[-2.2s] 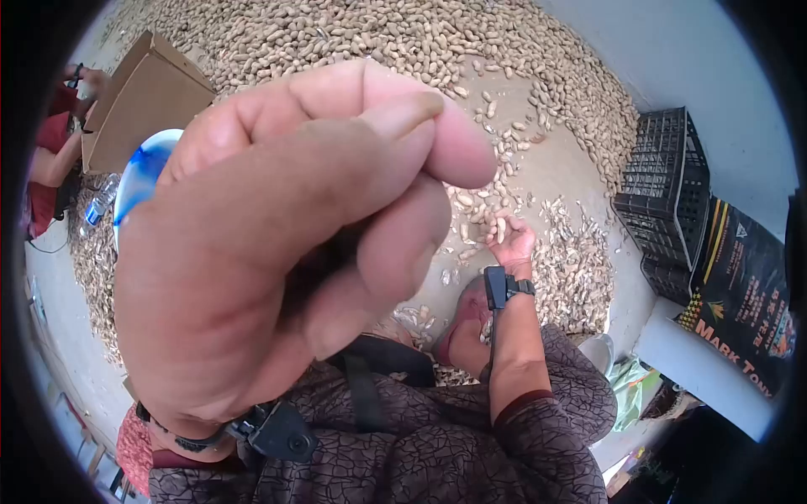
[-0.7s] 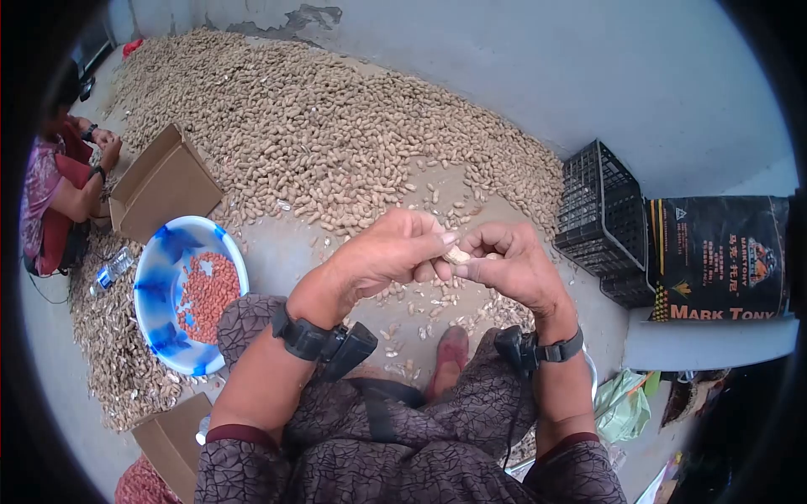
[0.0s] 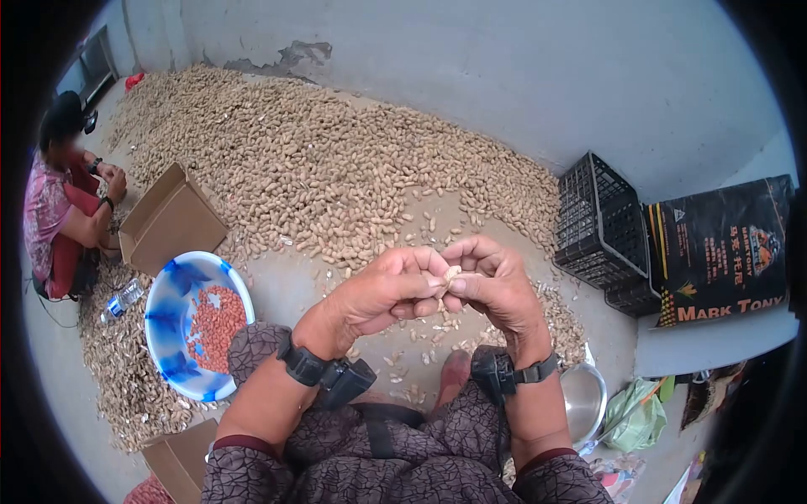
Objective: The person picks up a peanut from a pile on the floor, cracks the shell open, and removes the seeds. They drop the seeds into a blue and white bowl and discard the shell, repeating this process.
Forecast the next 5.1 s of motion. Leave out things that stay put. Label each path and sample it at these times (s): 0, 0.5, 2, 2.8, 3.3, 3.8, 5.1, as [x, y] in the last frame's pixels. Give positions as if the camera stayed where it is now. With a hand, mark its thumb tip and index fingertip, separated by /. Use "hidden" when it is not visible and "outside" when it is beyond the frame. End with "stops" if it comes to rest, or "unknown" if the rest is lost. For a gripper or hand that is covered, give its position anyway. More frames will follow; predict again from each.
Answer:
peanut in shell: [451, 275] [458, 271] [449, 235] [436, 241] [436, 257] [444, 278] hidden
left hand: [441, 277]/[450, 280] [456, 286]/[476, 271] [443, 235]/[460, 223] [428, 234]/[447, 233] [429, 235]/[445, 250] [442, 252]/[463, 250] [436, 255]/[445, 251]
right hand: [453, 279]/[446, 256] [448, 284]/[429, 262] [466, 240]/[458, 242] [449, 244]/[445, 246] [445, 269]/[451, 265] [452, 260]/[450, 254] [452, 270]/[446, 270]

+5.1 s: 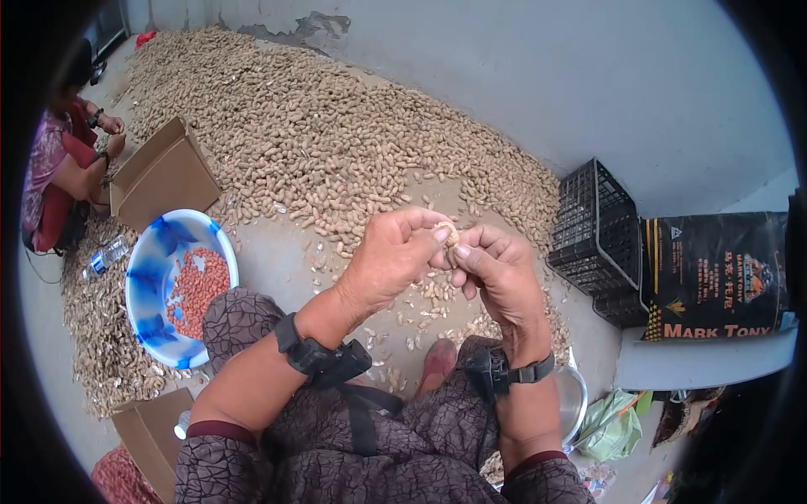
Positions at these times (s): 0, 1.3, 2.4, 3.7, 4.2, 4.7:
peanut in shell: [449, 236] [451, 229] [464, 229] [441, 226] [446, 224] [461, 214]
handful of red peanut seeds: hidden hidden hidden hidden [435, 236] [404, 257]
left hand: [446, 227]/[453, 225] [433, 221]/[445, 225] [411, 206]/[428, 210] [432, 236]/[443, 240] [432, 235]/[447, 238] [421, 221]/[445, 234]
right hand: [460, 245]/[452, 245] [453, 241]/[441, 246] [469, 243]/[464, 247] [447, 243]/[450, 237] [465, 232]/[462, 235] [488, 213]/[481, 220]

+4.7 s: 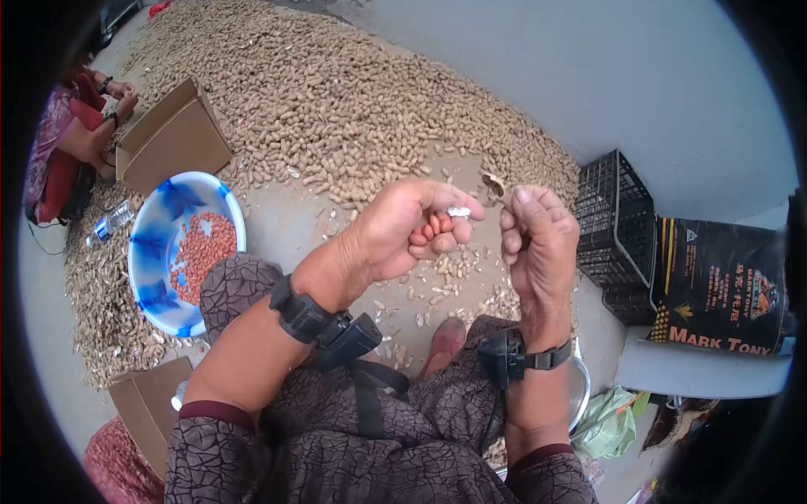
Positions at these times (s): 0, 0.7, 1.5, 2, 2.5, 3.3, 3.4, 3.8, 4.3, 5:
peanut in shell: [496, 186] [471, 221] hidden hidden hidden hidden hidden hidden hidden hidden
peanut in shell: hidden hidden [476, 229] [479, 225] [506, 232] [520, 250] [520, 252] [525, 264] [503, 281] [507, 261]
handful of red peanut seeds: [431, 228] [405, 193] hidden hidden hidden hidden hidden hidden hidden hidden
left hand: [452, 190]/[476, 207] [424, 156]/[447, 185] [473, 242]/[475, 245] [473, 237]/[480, 249] [502, 234]/[500, 256] [518, 243]/[518, 272] [515, 243]/[518, 266] [521, 261]/[519, 278] [517, 270]/[504, 278] [500, 231]/[507, 239]
right hand: [525, 188]/[516, 196] [503, 224]/[492, 213] [482, 229]/[481, 223] [488, 225]/[488, 217] [503, 239]/[510, 227] [526, 248]/[538, 251] [528, 249]/[538, 247] [532, 264]/[536, 265] [503, 289]/[506, 292] [519, 253]/[514, 257]

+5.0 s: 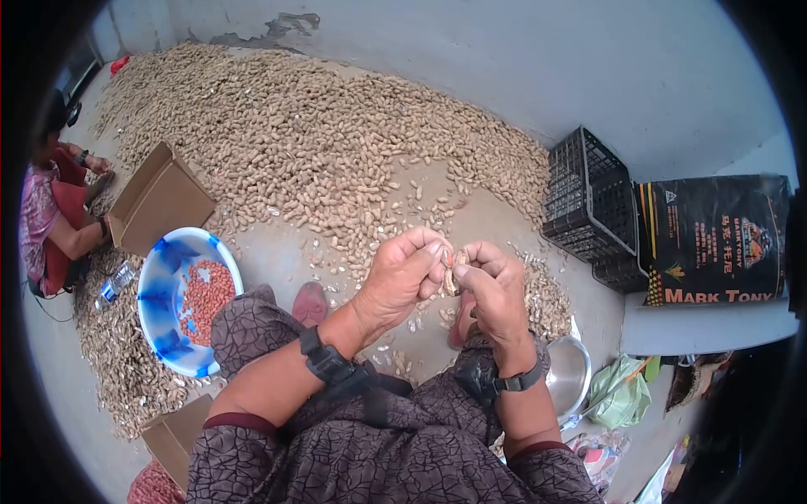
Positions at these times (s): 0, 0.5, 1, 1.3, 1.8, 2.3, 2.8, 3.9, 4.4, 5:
peanut in shell: [450, 272] [461, 278] [481, 264] [480, 266] [476, 269] hidden hidden hidden hidden hidden
handful of red peanut seeds: hidden hidden [443, 249] [449, 248] [422, 224] [393, 197] [331, 197] [347, 207] [360, 225] [405, 224]
left hand: [440, 247]/[448, 252] [458, 270]/[453, 267] [469, 254]/[473, 253] [471, 262]/[472, 255] [462, 260]/[471, 262] [404, 164]/[419, 181] [328, 168]/[344, 176] [338, 187]/[354, 198] [348, 197]/[374, 216] [404, 207]/[412, 223]
right hand: [460, 263]/[456, 267] [467, 267]/[466, 271] [486, 256]/[487, 251] [485, 261]/[483, 253] [484, 268]/[481, 267] [515, 246]/[516, 242] [386, 274]/[381, 273] [376, 285]/[374, 286] [402, 183]/[406, 186] [438, 238]/[440, 236]

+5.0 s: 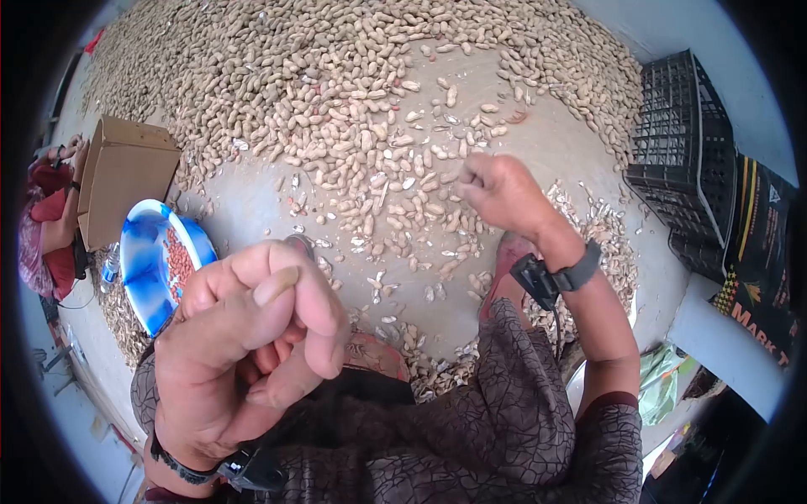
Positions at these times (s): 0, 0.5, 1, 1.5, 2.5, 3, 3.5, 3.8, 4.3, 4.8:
handful of red peanut seeds: [267, 357] [298, 349] [290, 344] [312, 353] [312, 353] hidden hidden hidden hidden hidden
peanut in shell: hidden hidden hidden hidden [496, 221] [529, 234] outside hidden hidden outside
peanut in shell: hidden hidden hidden hidden hidden [546, 251] [507, 424] hidden hidden outside
left hand: [275, 273]/[308, 320] [291, 276]/[332, 323] [279, 279]/[319, 327] [307, 300]/[322, 337] [293, 286]/[333, 331] [160, 297]/[213, 350] [49, 259]/[56, 263] [148, 253]/[158, 260] unknown
right hand: [468, 193]/[473, 189] [480, 230]/[476, 222] [490, 213]/[486, 218] [448, 214]/[454, 210] [489, 204]/[482, 208] [539, 216]/[522, 207] outside unknown

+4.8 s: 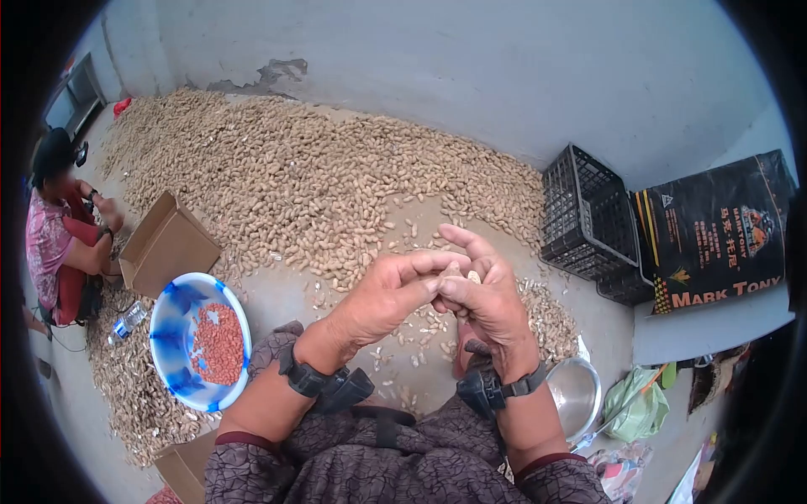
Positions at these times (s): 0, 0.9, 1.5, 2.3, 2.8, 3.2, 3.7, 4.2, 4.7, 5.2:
peanut in shell: [448, 273] [429, 265] [421, 250] [420, 272] [410, 272] [400, 269] [400, 271] [421, 259] hidden hidden
peanut in shell: [474, 277] [465, 268] [459, 262] hidden hidden [433, 276] [430, 296] [469, 260] hidden hidden
left hand: [447, 278]/[465, 265] [432, 283]/[452, 262] [412, 256]/[428, 238] [417, 275]/[423, 262] [395, 266]/[411, 264] [388, 258]/[407, 257] [389, 238]/[410, 250] [399, 243]/[417, 260] [476, 320]/[475, 304] [433, 274]/[444, 270]
right hand: [447, 279]/[440, 244] [430, 264]/[410, 257] [426, 257]/[421, 259] [431, 274]/[426, 276] [421, 271]/[416, 275] [412, 272]/[411, 271] [409, 280]/[406, 273] [439, 260]/[431, 254] [529, 222]/[514, 236] [441, 231]/[414, 255]

